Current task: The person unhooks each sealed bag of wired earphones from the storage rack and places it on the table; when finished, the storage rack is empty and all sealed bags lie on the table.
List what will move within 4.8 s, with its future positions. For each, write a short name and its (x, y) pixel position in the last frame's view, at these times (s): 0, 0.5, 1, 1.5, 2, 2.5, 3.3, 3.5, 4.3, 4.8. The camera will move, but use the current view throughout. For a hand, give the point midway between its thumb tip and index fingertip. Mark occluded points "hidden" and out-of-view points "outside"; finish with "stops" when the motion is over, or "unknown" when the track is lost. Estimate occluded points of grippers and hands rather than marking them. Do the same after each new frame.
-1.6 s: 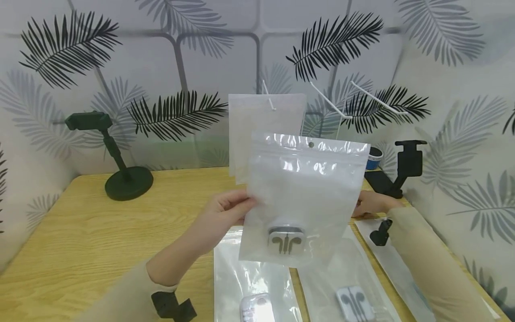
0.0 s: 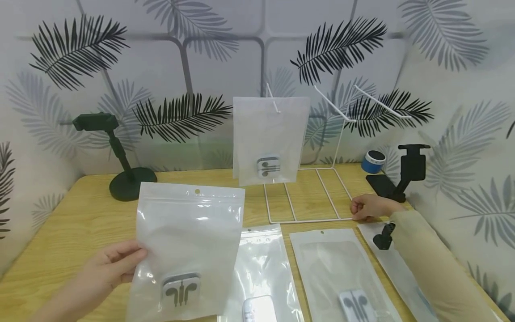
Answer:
sealed bag of grey earphones: (187, 252) (179, 264) (172, 274) (167, 283) (171, 283) (190, 287) stops

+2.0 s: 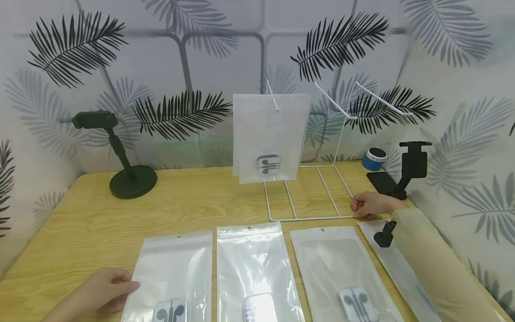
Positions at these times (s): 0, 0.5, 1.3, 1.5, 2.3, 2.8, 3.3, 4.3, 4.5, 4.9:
sealed bag of grey earphones: (171, 281) (189, 286) stops
left hand: (147, 278) (147, 256) (190, 198) (199, 189) (232, 140) (244, 138) (247, 138) (253, 150) stops

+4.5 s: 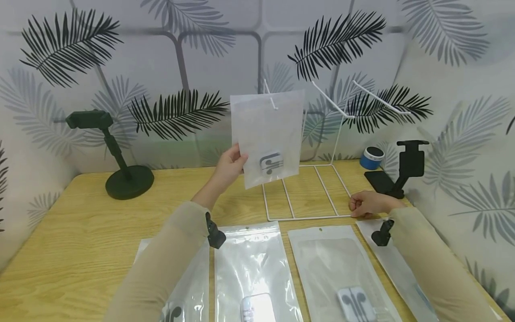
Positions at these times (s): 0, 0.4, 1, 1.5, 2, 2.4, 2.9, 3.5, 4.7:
sealed bag of grey earphones: (269, 140) (270, 141) (270, 143) (273, 149) (275, 155) (275, 158) (277, 159) (270, 161) (184, 186)
left hand: (252, 150) (250, 150) (249, 151) (249, 157) (249, 163) (249, 166) (249, 166) (244, 168) (166, 193)

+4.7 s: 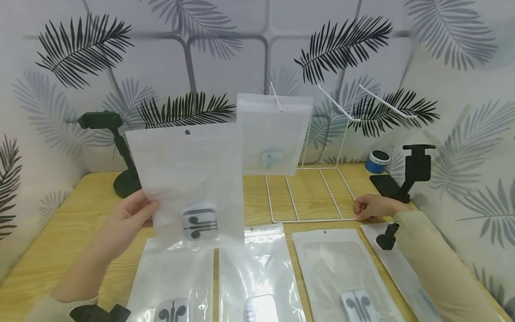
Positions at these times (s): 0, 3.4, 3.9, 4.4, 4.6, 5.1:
sealed bag of grey earphones: (192, 186) hidden (98, 276) stops

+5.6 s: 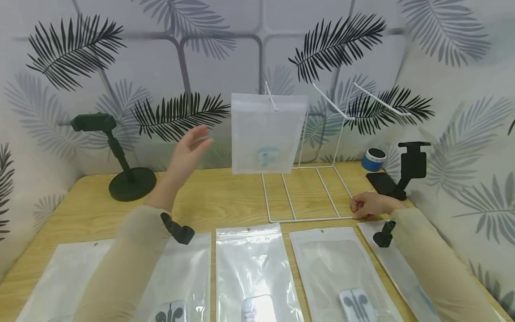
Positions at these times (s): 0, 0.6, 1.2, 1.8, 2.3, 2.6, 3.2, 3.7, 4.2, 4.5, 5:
sealed bag of blue earphones: (268, 134) (267, 135) (267, 135) (266, 137) (268, 140) (269, 143) (271, 150) (274, 152) (255, 152) (227, 151) (207, 164)
left hand: (215, 136) (239, 141) (243, 143) (242, 144) (242, 149) (242, 151) (243, 158) (243, 161) (226, 162) (201, 162) (187, 169)

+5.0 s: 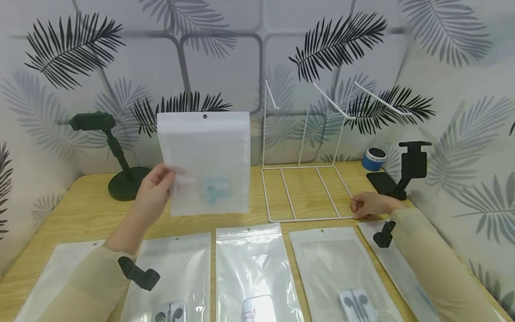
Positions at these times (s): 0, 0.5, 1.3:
sealed bag of blue earphones: (207, 164) (208, 180) hidden
left hand: (187, 168) (191, 179) unknown

